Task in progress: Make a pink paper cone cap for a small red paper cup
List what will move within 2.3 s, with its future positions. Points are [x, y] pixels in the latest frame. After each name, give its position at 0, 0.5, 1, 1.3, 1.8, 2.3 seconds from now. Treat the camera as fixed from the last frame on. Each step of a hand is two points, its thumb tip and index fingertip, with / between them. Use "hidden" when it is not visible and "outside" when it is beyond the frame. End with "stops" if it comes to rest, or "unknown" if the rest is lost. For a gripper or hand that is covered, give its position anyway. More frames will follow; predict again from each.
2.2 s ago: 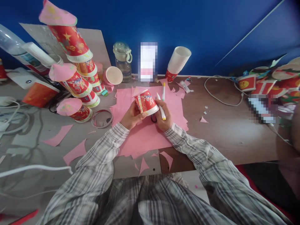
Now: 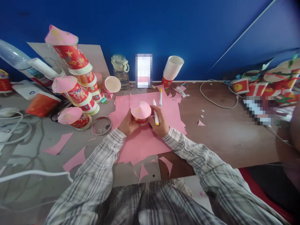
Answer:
white marker with yellow end: [156, 112] [154, 115] [172, 115] [166, 121] [163, 121] [162, 121]
right hand: [146, 117]/[148, 107] [144, 122]/[147, 110] [163, 116]/[157, 107] [161, 123]/[153, 116] [155, 121]/[149, 117] [154, 122]/[149, 116]

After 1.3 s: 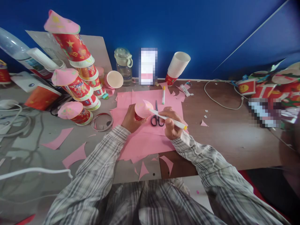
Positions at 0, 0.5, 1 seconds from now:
right hand: [164, 122]/[155, 115] [158, 120]/[152, 115] [157, 120]/[151, 115]

